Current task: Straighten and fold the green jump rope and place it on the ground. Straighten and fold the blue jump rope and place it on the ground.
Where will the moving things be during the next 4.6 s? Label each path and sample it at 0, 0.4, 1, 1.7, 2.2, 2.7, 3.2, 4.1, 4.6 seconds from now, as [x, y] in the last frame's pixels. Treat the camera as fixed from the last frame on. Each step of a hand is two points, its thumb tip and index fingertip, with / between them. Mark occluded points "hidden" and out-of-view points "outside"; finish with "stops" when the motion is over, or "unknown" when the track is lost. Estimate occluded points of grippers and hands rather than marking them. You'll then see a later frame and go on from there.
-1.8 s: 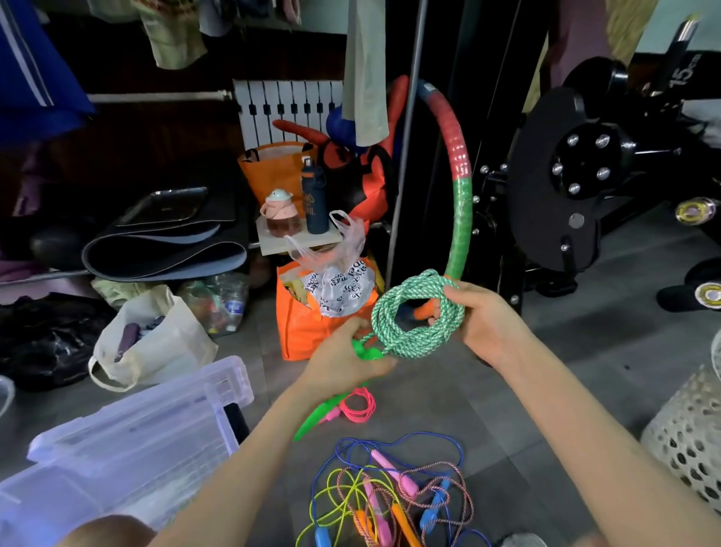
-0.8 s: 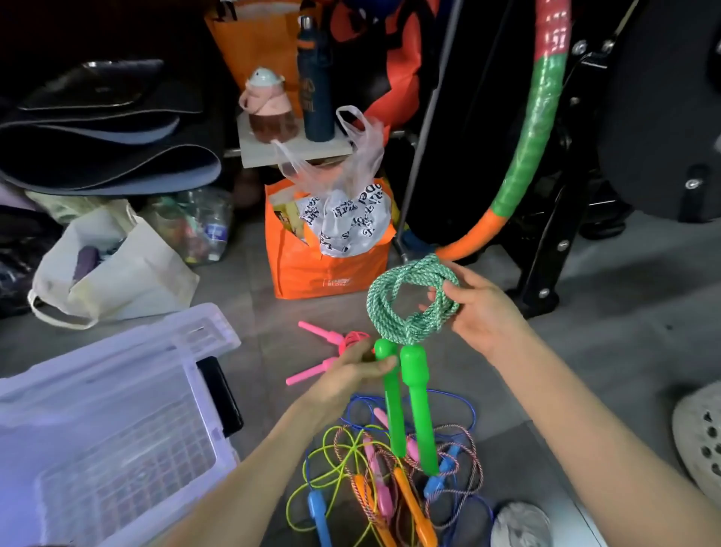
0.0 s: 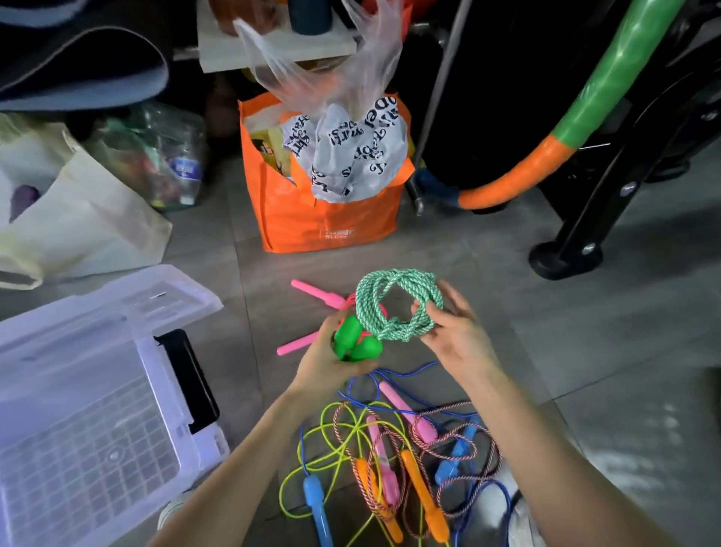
green jump rope: [394, 307] [365, 330] [356, 333] stops
blue jump rope: [377, 389] [377, 389] [377, 389] [372, 381] [362, 394] [398, 316] hidden [160, 240] [88, 422]
left hand: [379, 368]/[355, 312] [333, 356]/[329, 311] [303, 340]/[305, 321] [328, 488]/[311, 502] [351, 508]/[336, 470] unknown
right hand: [420, 307]/[430, 281] [386, 328]/[391, 307] [396, 342]/[397, 332] [375, 507]/[378, 494] [373, 488]/[371, 453] [466, 480]/[477, 540] unknown

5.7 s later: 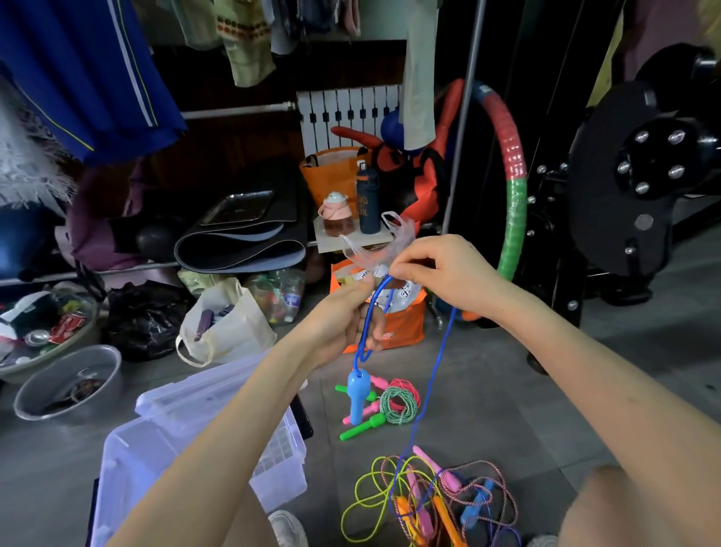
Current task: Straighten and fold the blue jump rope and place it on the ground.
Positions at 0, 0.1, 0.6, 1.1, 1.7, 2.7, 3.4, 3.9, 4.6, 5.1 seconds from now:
blue jump rope: [375, 310] [379, 314] [363, 322] [301, 278] [325, 311] [359, 327] [316, 318] [315, 323] [331, 317] [359, 325]
left hand: [372, 277]/[397, 286] [373, 278]/[400, 288] [357, 286]/[382, 302] [284, 252]/[304, 255] [317, 275]/[327, 290] [357, 281]/[362, 298] [311, 284]/[306, 288] [307, 283]/[314, 296] [321, 273]/[334, 293] [359, 277]/[355, 301]
right hand: [388, 268]/[384, 275] [385, 267]/[383, 273] [447, 274]/[436, 275] [445, 276]/[447, 270] [349, 311]/[347, 319] [400, 273]/[388, 270] [447, 158]/[433, 155] [429, 371]/[422, 363] [348, 332]/[352, 324] [401, 286]/[380, 267]

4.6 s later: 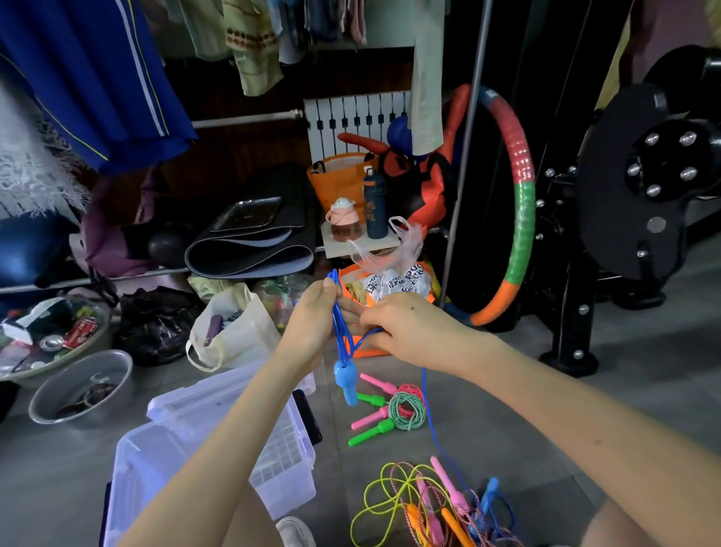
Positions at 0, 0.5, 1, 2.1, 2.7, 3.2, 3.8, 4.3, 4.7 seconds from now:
blue jump rope: [341, 321] [370, 329] [345, 346] [306, 320] [343, 324] [377, 337] [332, 377] [305, 322] [284, 305]
left hand: [331, 278]/[345, 298] [369, 282]/[365, 305] [344, 317]/[353, 325] [295, 279]/[296, 287] [340, 280]/[349, 298] [368, 291]/[356, 307] [331, 322]/[334, 338] [279, 288]/[296, 288] [256, 279]/[269, 267]
right hand: [358, 336]/[362, 328] [411, 291]/[390, 272] [423, 230]/[416, 228] [354, 363]/[374, 361] [367, 311]/[348, 297] [422, 283]/[411, 266] [459, 232]/[458, 245] [425, 378]/[424, 380] [413, 373]/[408, 382]

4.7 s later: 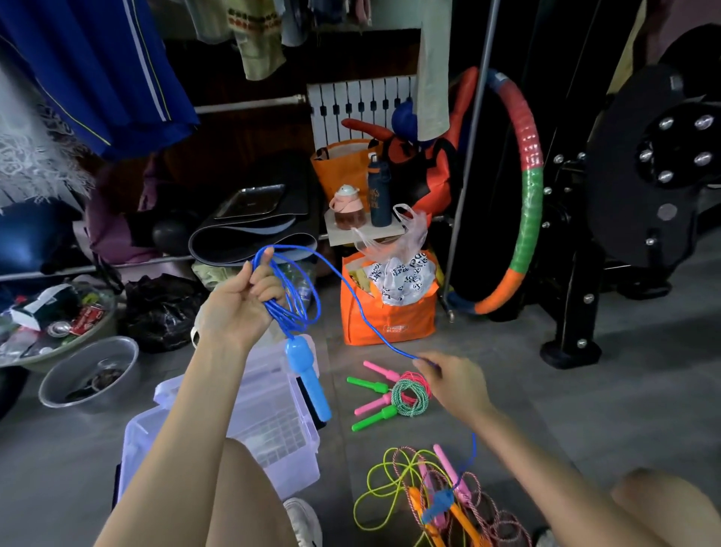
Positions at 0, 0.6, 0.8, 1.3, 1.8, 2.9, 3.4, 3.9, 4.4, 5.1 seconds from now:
blue jump rope: [290, 291] [320, 315] [338, 314] [363, 329] [381, 322] [333, 292] [372, 320] [374, 332] [327, 280] [344, 307]
left hand: [262, 264]/[274, 252] [312, 277]/[326, 290] [336, 280]/[352, 297] [365, 297]/[373, 312] [376, 287]/[379, 301] [332, 253]/[348, 269] [375, 277]/[379, 292] [363, 276]/[390, 286] [321, 241]/[328, 246] [355, 263]/[353, 279]
right hand: [418, 359]/[412, 368] [358, 323]/[362, 330] [355, 308]/[351, 310] [381, 279]/[374, 282] [380, 262]/[373, 267] [410, 263]/[403, 266] [383, 255]/[376, 258] [415, 311]/[406, 310] [454, 334]/[455, 350] [370, 338]/[369, 346]

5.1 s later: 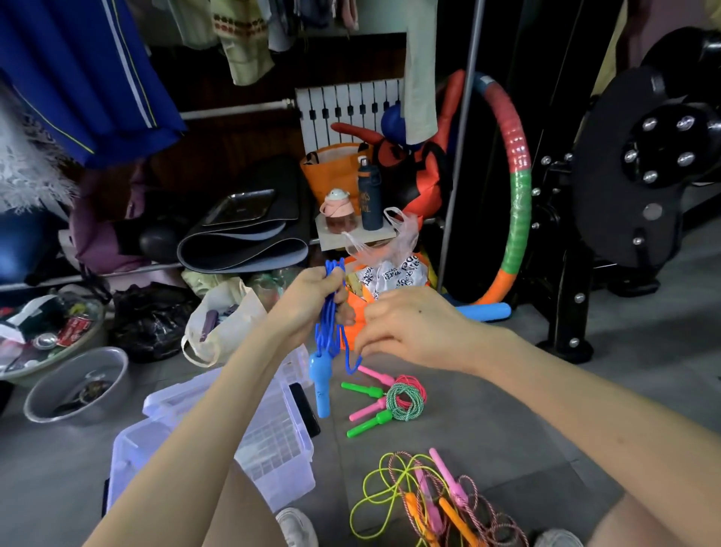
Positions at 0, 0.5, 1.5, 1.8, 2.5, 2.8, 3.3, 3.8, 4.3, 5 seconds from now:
blue jump rope: [331, 316] [362, 346] [386, 368] [385, 366] [364, 371] [390, 384] [393, 380] [396, 358] [376, 343] [361, 377]
left hand: [342, 270]/[341, 287] [380, 306]/[376, 325] [386, 339]/[374, 347] [388, 333]/[374, 349] [378, 310]/[363, 328] [387, 305]/[371, 327] [378, 303]/[373, 331] [383, 286]/[382, 316] [358, 285]/[364, 284] [350, 316]/[329, 345]
right hand: [358, 348]/[358, 355] [370, 321]/[357, 276] [396, 328]/[420, 350] [403, 335]/[423, 356] [437, 395]/[432, 363] [433, 288]/[437, 256] [415, 304]/[410, 306] [385, 351]/[395, 307] [421, 365]/[434, 326] [461, 337]/[465, 326]

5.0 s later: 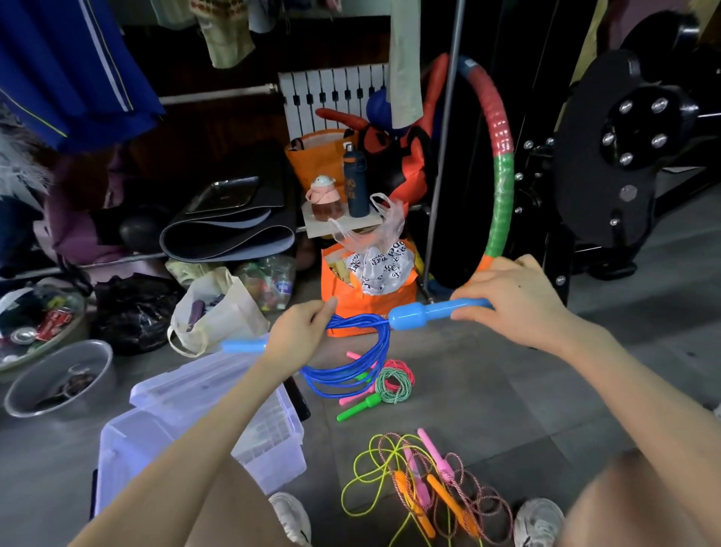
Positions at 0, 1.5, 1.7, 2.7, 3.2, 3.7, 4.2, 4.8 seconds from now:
blue jump rope: [347, 354] [364, 335] [367, 340] [396, 317] [406, 324] [405, 326] [403, 324] [390, 309]
left hand: [336, 296]/[315, 324] [373, 282]/[356, 297] [381, 312]/[360, 313] [383, 296]/[381, 302] [381, 306]/[388, 321] [345, 339]/[370, 323] [369, 351]/[356, 367] [351, 316]/[352, 312]
right hand: [443, 311]/[447, 302] [407, 320]/[420, 321] [425, 324]/[404, 299] [413, 256]/[423, 298] [421, 271]/[442, 303] [412, 281]/[435, 310] [399, 275]/[417, 303] [409, 269]/[417, 304]

